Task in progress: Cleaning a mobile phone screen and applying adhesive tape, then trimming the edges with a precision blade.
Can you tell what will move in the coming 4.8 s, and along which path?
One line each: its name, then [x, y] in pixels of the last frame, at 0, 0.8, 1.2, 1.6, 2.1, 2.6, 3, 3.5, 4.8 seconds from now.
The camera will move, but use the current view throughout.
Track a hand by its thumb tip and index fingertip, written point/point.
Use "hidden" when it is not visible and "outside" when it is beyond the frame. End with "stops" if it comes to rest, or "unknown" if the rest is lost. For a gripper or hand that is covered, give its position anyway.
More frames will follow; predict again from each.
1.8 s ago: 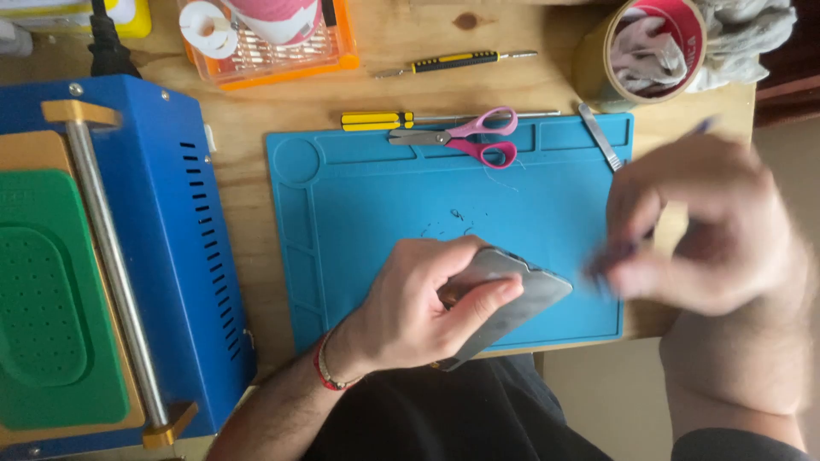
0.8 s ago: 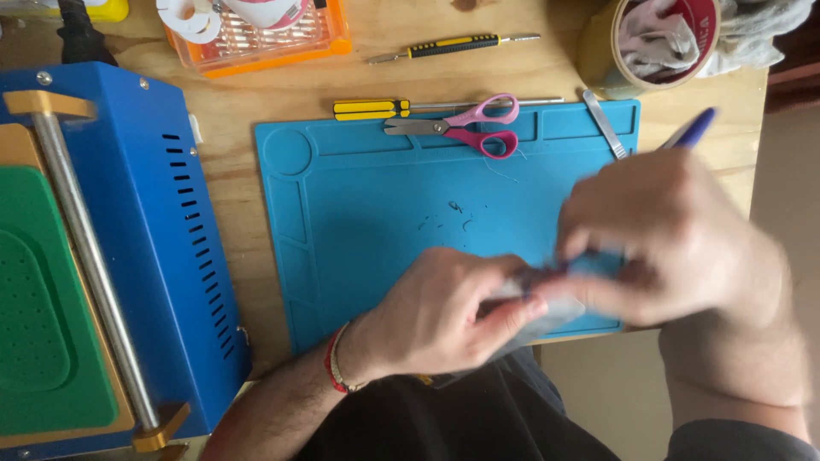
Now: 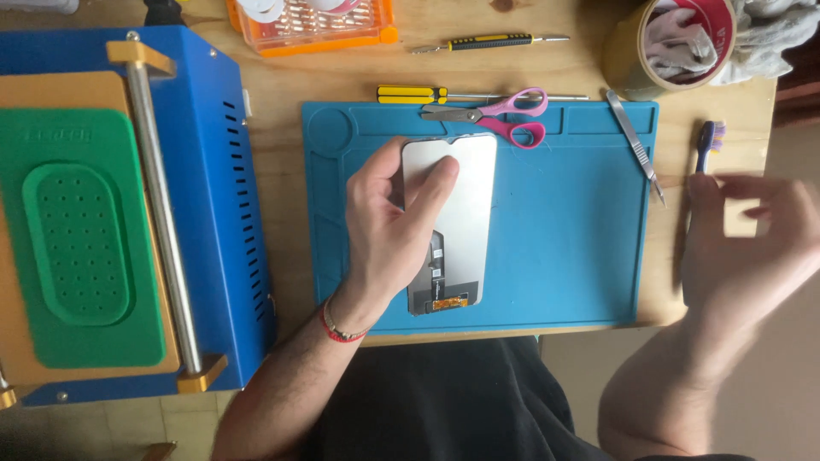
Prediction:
cracked phone screen: [452, 220] [463, 198] [442, 205] [471, 249] [416, 275] [474, 357] [478, 363] [463, 358] [465, 372]
purple toothbrush: [696, 199] [485, 92] stops
large grey-white rag: [771, 38] [771, 38] [771, 38] [771, 38] [771, 38] [771, 38] [771, 38] hidden [666, 162]
left hand: [450, 162]/[440, 183] [491, 293]/[482, 187] [340, 224]/[456, 173] [363, 244]/[472, 205] [327, 332]/[402, 224] [437, 365]/[442, 336] [432, 364]/[437, 346] [423, 356]/[426, 339] [429, 363]/[433, 354]
right hand: [706, 182]/[721, 186] [461, 370]/[458, 264] [444, 372]/[443, 266] [483, 314]/[508, 208] [462, 341]/[468, 309] [536, 362]/[538, 351] [749, 71]/[808, 8] unknown

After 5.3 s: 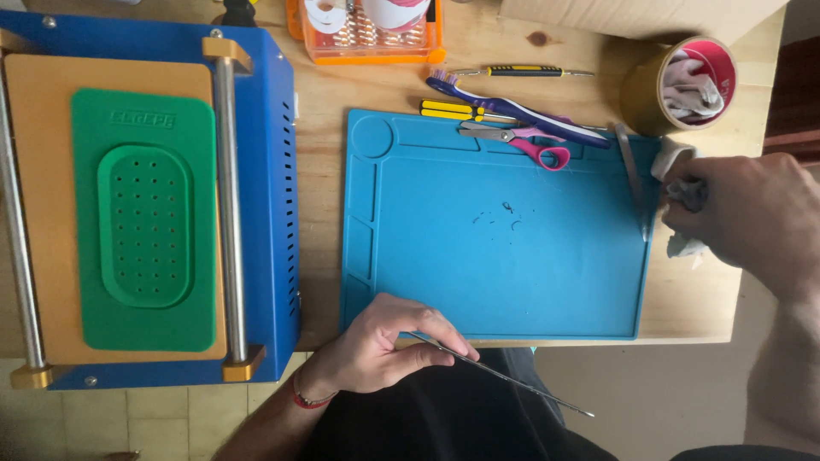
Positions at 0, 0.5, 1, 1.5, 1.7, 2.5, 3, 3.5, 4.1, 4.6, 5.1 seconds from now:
cracked phone screen: [497, 373] [496, 373] [500, 377] [503, 382] [503, 376] [511, 372] [513, 378] [498, 343] [515, 267] [512, 264] [522, 266]
large grey-white rag: [682, 199] [657, 202] [639, 143] [428, 168] [474, 195] [563, 212] [530, 266] [783, 220] [757, 200] stops
metal scalpel: [633, 177] [618, 173] [587, 91] [581, 104] stops
left hand: [457, 362]/[464, 354] [458, 361]/[466, 353] [459, 365]/[467, 356] [463, 368]/[473, 361] [462, 363]/[469, 358] [469, 361]/[477, 355] [470, 363]/[476, 357] [467, 331]/[468, 318] [503, 261]/[495, 211] [492, 259]/[486, 229] [512, 342]/[523, 290]
right hand: [666, 212]/[676, 194] [628, 200]/[640, 191] [624, 104]/[635, 100] [442, 233]/[400, 203] [512, 261]/[500, 272] [553, 222]/[532, 215] [505, 322]/[480, 316] [757, 225]/[810, 189] [528, 316]/[544, 225] [518, 304]/[520, 229] [677, 114]/[697, 95]

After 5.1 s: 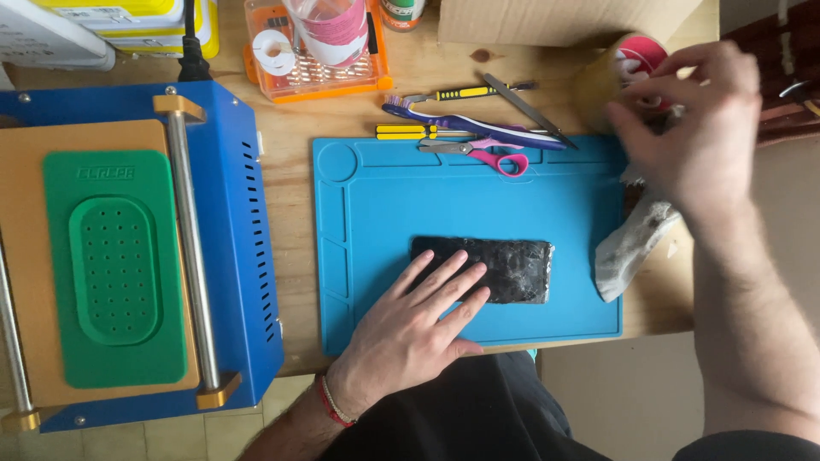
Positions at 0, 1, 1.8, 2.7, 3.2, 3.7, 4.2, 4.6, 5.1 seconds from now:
roll of brown packing tape: [621, 79] [492, 272] [483, 278] [523, 277] [588, 295] [657, 271] [688, 318] [676, 313] [711, 316]
left hand: [484, 345]/[487, 293] [474, 295]/[480, 294] [442, 291]/[458, 287] [448, 264]/[461, 268] [358, 249]/[360, 246] [381, 234]/[381, 229] [340, 274]/[338, 272] [340, 289]/[343, 282] [390, 290]/[366, 272]
right hand: [620, 108]/[634, 89] [502, 321]/[507, 322] [485, 327]/[507, 322] [504, 306]/[542, 288] [573, 350]/[595, 285] [631, 304]/[649, 257] [675, 349]/[682, 287] [671, 343]/[659, 279] [698, 320]/[688, 263]

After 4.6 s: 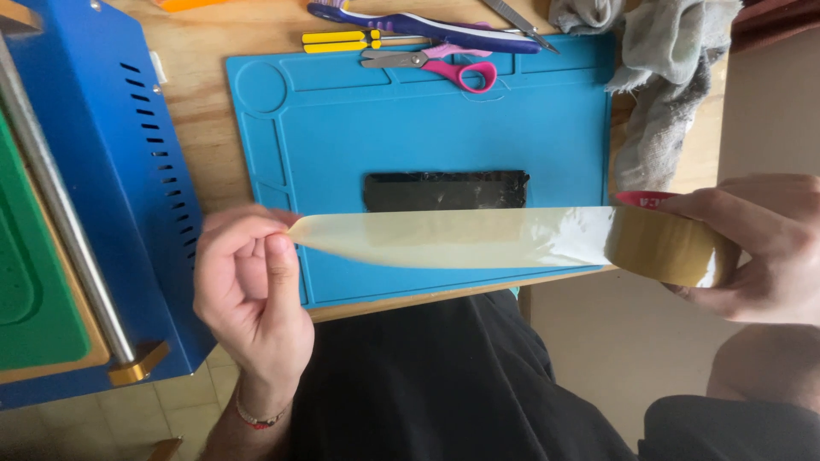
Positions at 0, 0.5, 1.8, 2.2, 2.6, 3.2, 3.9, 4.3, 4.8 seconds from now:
roll of brown packing tape: [673, 241] [710, 241] [696, 226] [677, 235] [652, 236] [639, 229] [624, 230] [624, 230] [589, 240]
left hand: [273, 239]/[279, 230] [340, 236]/[309, 218] [331, 225]/[323, 231] [348, 226]/[342, 235] [350, 227]/[342, 237] [348, 228]/[342, 237] [354, 232]/[344, 233] stops
right hand: [664, 274]/[655, 204] [695, 247]/[689, 184] [656, 294]/[660, 202] [640, 275]/[655, 215] [617, 275]/[658, 237] [608, 263]/[640, 224] [601, 256]/[620, 212] [601, 253]/[629, 216] [574, 259]/[510, 190]

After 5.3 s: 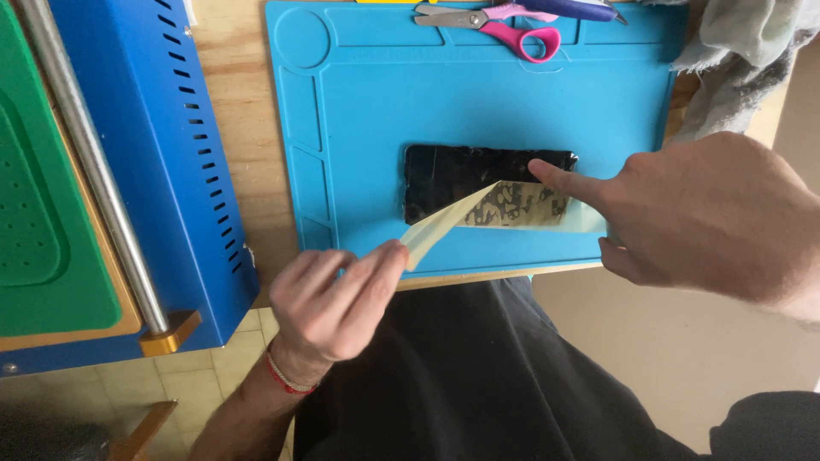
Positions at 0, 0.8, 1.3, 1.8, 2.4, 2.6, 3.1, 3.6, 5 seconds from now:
roll of brown packing tape: [615, 230] [634, 228] [646, 227] [704, 231] [692, 227] [688, 233] [683, 231] [682, 229] [670, 226]
left hand: [408, 249]/[402, 248] [454, 357]/[450, 336] [379, 298]/[376, 294] [373, 210]/[368, 213] [374, 206]/[367, 209] [380, 212]/[372, 214] [378, 215]/[371, 214] [381, 211]/[372, 213] [381, 208]/[372, 209]
right hand: [608, 238]/[542, 162] [611, 231]/[546, 164] [631, 253]/[579, 166] [669, 272]/[689, 198] [658, 276]/[672, 201] [656, 285]/[664, 210] [651, 281]/[664, 211] [649, 273]/[660, 211] [635, 263]/[652, 203]

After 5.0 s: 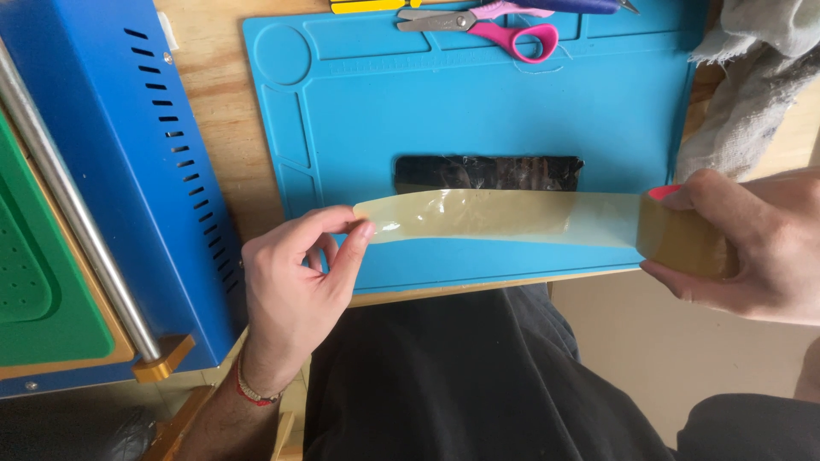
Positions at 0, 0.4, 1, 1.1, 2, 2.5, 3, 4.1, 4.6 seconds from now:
roll of brown packing tape: [687, 233] [685, 231] [661, 231] [657, 232] [669, 240] [643, 238] [646, 236] [674, 242] [693, 240]
left hand: [368, 225]/[360, 225] [367, 225]/[359, 226] [367, 220]/[360, 225] [366, 219]/[358, 226] [415, 256]/[390, 239] [561, 336]/[553, 231] [476, 314]/[423, 213] [569, 315]/[524, 207] [632, 353]/[656, 241]
right hand: [647, 272]/[666, 207] [647, 268]/[664, 202] [633, 257]/[651, 198] [628, 257]/[658, 205] [628, 270]/[649, 206] [601, 275]/[621, 205] [604, 270]/[624, 206] [643, 301]/[647, 201] unknown

